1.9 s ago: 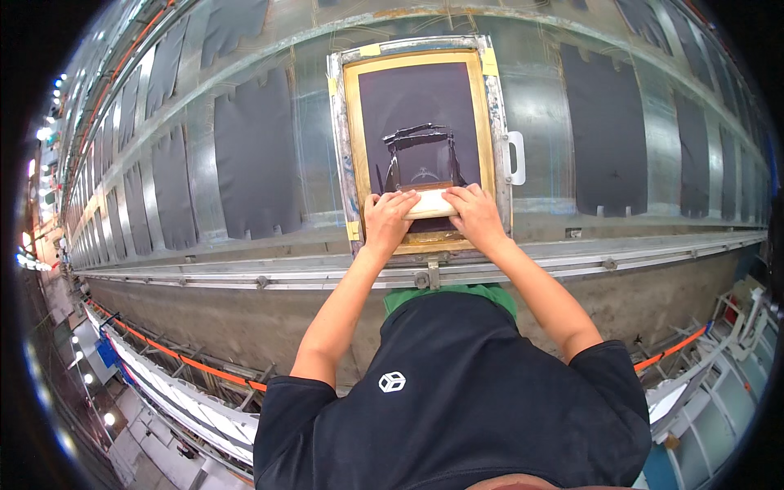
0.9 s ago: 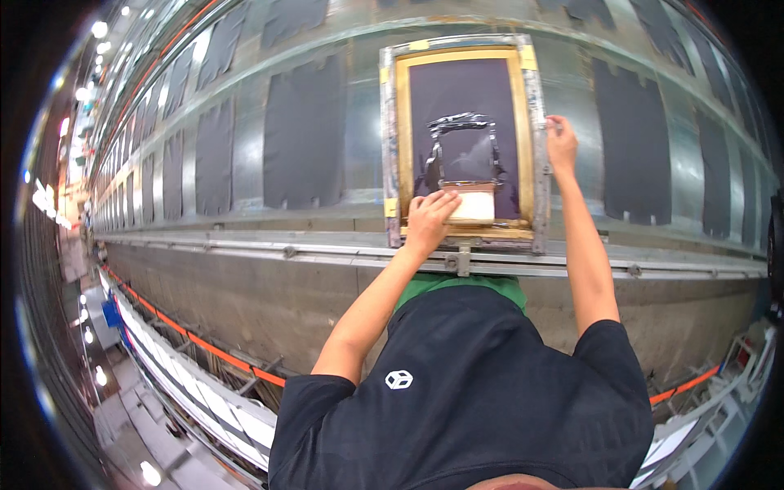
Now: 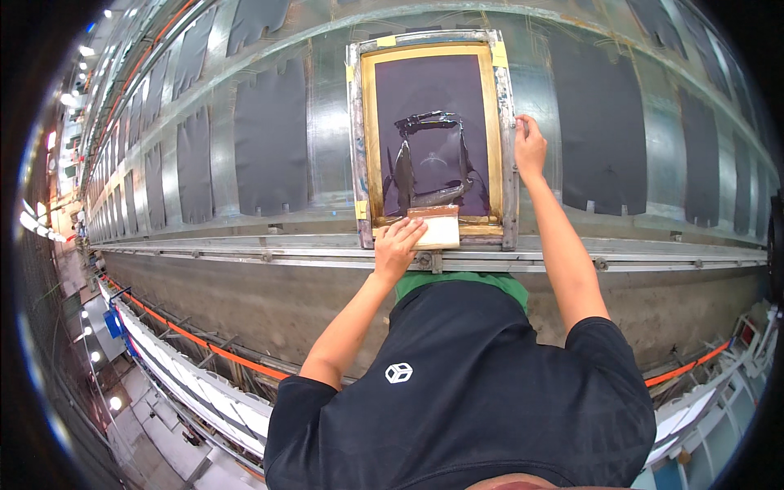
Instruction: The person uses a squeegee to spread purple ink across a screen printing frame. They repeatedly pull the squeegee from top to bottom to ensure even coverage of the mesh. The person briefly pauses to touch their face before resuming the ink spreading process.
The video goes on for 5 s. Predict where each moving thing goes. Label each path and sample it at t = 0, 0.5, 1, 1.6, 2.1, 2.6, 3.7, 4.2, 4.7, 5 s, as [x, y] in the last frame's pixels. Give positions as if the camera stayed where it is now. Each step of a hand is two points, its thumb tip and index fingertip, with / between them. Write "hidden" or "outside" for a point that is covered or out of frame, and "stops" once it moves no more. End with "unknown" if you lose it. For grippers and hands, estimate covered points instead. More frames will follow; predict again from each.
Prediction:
wooden-handled squeegee: [432, 228] [438, 144] [437, 135] [440, 194] [393, 204] [302, 214] [291, 178] [297, 204] [298, 210] [256, 216]
screen printing frame with purple mesh: [431, 137] [432, 132] [432, 132] [434, 132] [380, 128] [295, 148] [292, 150] [292, 150] [312, 143] [257, 152]
left hand: [414, 242]/[425, 225] [415, 155]/[425, 140] [416, 143]/[426, 130] [417, 210]/[431, 189] [377, 223]/[384, 201] [292, 233]/[293, 214] [277, 183]/[283, 174] [285, 210]/[290, 199] [286, 221]/[290, 208] [250, 229]/[249, 214]
right hand: [519, 123]/[518, 120] [459, 160]/[456, 138] [463, 148]/[455, 127] [523, 127]/[529, 118] [469, 101]/[469, 98] [354, 123]/[360, 120] [309, 186]/[299, 169] [311, 215]/[311, 194] [364, 111]/[370, 105] [289, 126]/[295, 120]

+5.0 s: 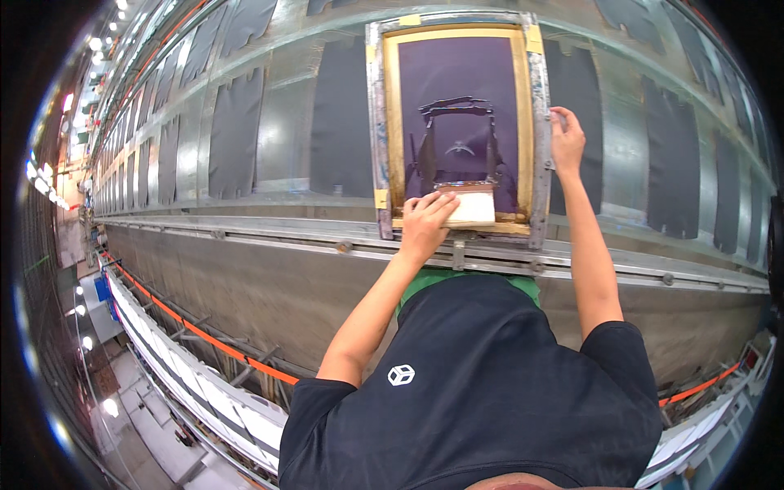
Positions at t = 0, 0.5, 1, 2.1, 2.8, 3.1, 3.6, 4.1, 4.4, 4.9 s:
wooden-handled squeegee: [466, 206] [379, 206] [375, 142] [378, 190] [310, 193] [263, 197] [259, 209] [255, 173] [251, 169] [255, 190]
screen printing frame with purple mesh: [458, 122] [385, 132] [376, 130] [376, 130] [308, 130] [263, 141] [271, 147] [260, 147] stops
left hand: [443, 222]/[457, 200] [359, 220]/[370, 203] [359, 151]/[367, 138] [357, 199]/[368, 184] [297, 210]/[301, 190] [254, 214]/[255, 196] [250, 219]/[251, 205] [250, 183]/[252, 170] [246, 178]/[248, 166] [250, 196]/[253, 184]
right hand: [554, 112]/[555, 109] [466, 119]/[469, 117] [391, 154]/[400, 124] [430, 161]/[441, 142] [370, 103]/[377, 100] [305, 124]/[311, 121] [307, 129]/[315, 125] [266, 184]/[260, 170] [261, 176]/[254, 163] [267, 195]/[265, 177]

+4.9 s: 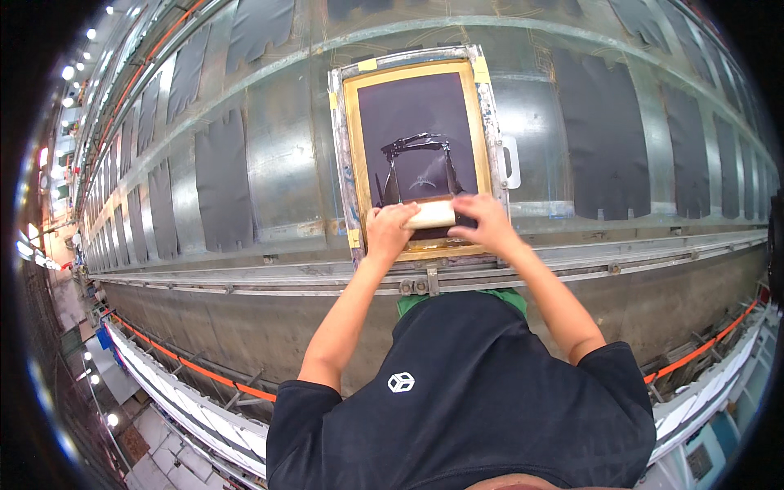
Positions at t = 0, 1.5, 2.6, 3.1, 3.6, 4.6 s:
wooden-handled squeegee: [428, 214] [216, 248] [240, 215] [253, 254] [256, 246] [272, 244]
screen printing frame with purple mesh: [418, 154] [228, 198] [221, 195] [170, 235] [170, 235] [264, 184]
left hand: [405, 223]/[416, 206] [218, 253]/[220, 252] [228, 229]/[231, 213] [247, 267]/[246, 252] [250, 257]/[248, 242] [262, 254]/[264, 241]
right hand: [459, 220]/[457, 196] [274, 172]/[277, 164] [274, 171]/[277, 163] [226, 195]/[228, 180] [146, 332]/[144, 316] [307, 155]/[311, 147]

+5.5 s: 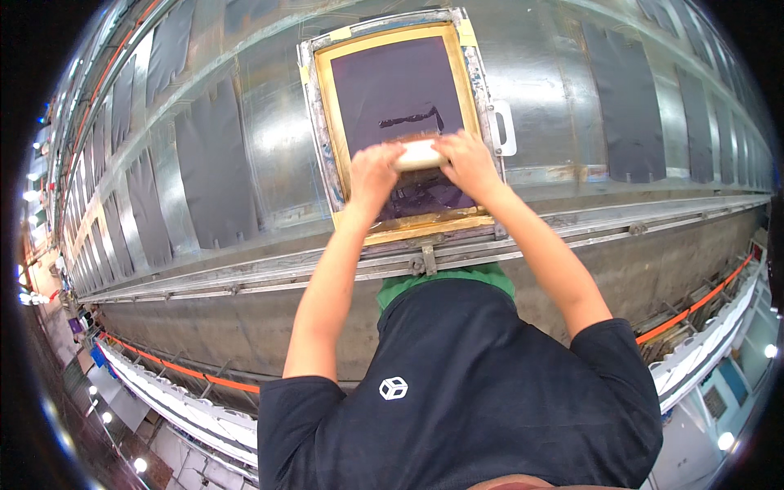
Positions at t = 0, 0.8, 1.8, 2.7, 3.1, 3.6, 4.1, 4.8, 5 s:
wooden-handled squeegee: [418, 154] [419, 195] [259, 214] [232, 184] [248, 225] [252, 212] [253, 227] [184, 252] [182, 258]
screen printing frame with purple mesh: [398, 124] [398, 124] [259, 159] [233, 175] [233, 175] [233, 175] [254, 166] [171, 203] [174, 206]
left hand: [391, 162]/[403, 149] [391, 199]/[404, 186] [255, 236]/[249, 218] [227, 194]/[227, 182] [236, 230]/[239, 219] [240, 219]/[243, 210] [244, 243]/[244, 228] [184, 265]/[178, 253] [181, 270]/[176, 260]
right hand: [446, 164]/[435, 145] [448, 201]/[444, 176] [323, 118]/[327, 113] [246, 188]/[241, 165] [268, 230]/[256, 214] [270, 218]/[260, 203] [302, 125]/[310, 119] [188, 183]/[193, 178] [189, 185]/[193, 180]

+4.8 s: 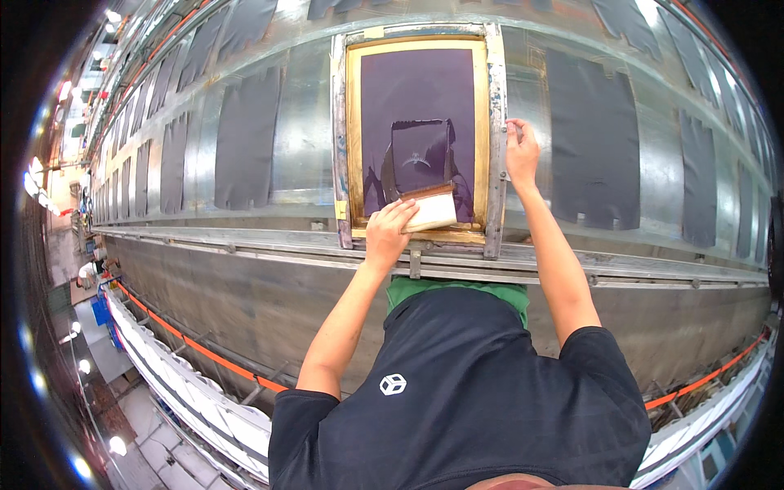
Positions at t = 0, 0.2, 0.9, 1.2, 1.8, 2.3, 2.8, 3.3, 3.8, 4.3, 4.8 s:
wooden-handled squeegee: [428, 208] [413, 216] [413, 156] [410, 196] [412, 205] [409, 209] [278, 210] [266, 227] [265, 170] [266, 156] [271, 204]
screen printing frame with purple mesh: [418, 134] [410, 140] [411, 139] [411, 139] [411, 139] [412, 137] [280, 148] [278, 155] [263, 153] [263, 153] [274, 155]
left hand: [408, 229]/[418, 206] [390, 233]/[401, 216] [393, 164]/[400, 151] [384, 201]/[399, 185] [388, 212]/[398, 200] [385, 227]/[397, 206] [269, 228]/[269, 209] [255, 235]/[257, 223] [255, 177]/[259, 166] [256, 167]/[259, 156] [258, 216]/[263, 201]
right hand: [511, 125]/[510, 123] [499, 127]/[498, 125] [434, 170]/[431, 148] [439, 208]/[430, 187] [443, 212]/[443, 190] [502, 112]/[502, 109] [333, 127]/[337, 126] [326, 135]/[334, 130] [277, 181]/[272, 164] [279, 166]/[274, 151] [321, 140]/[332, 130]

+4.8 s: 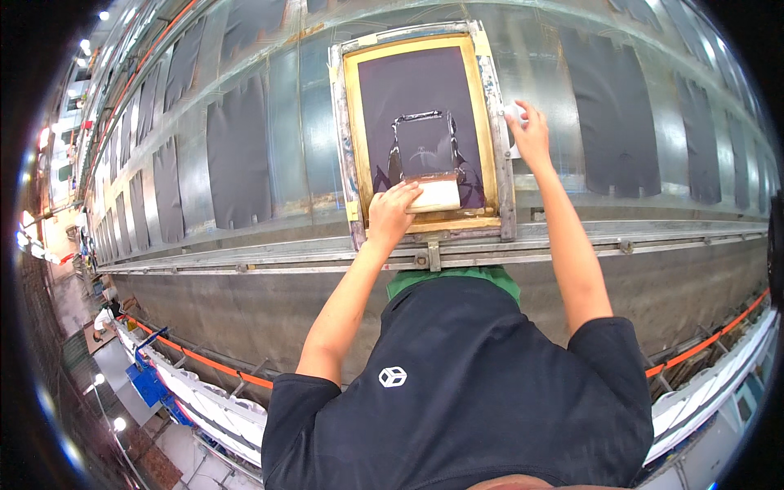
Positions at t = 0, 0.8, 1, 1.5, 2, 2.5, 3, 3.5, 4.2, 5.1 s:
wooden-handled squeegee: [431, 194] [294, 218] [268, 223] [259, 232] [253, 202] [252, 187] [260, 217] [220, 227] [188, 246] [183, 229]
screen printing frame with purple mesh: [421, 131] [278, 156] [254, 166] [260, 168] [248, 169] [248, 169] [267, 166] [220, 175] [192, 196] [179, 199]
left hand: [409, 210]/[421, 190] [284, 238]/[283, 217] [260, 241]/[259, 222] [248, 241]/[250, 229] [246, 209]/[249, 197] [244, 194]/[247, 183] [251, 230]/[252, 214] [218, 241]/[214, 227] [186, 254]/[183, 245] [180, 231]/[180, 223]
right hand: [504, 117]/[511, 107] [338, 123]/[342, 120] [303, 137]/[308, 134] [303, 143]/[308, 135] [268, 209]/[259, 193] [266, 193]/[258, 179] [315, 138]/[321, 130] [240, 145]/[246, 141] [206, 176]/[211, 173] [188, 231]/[183, 222]

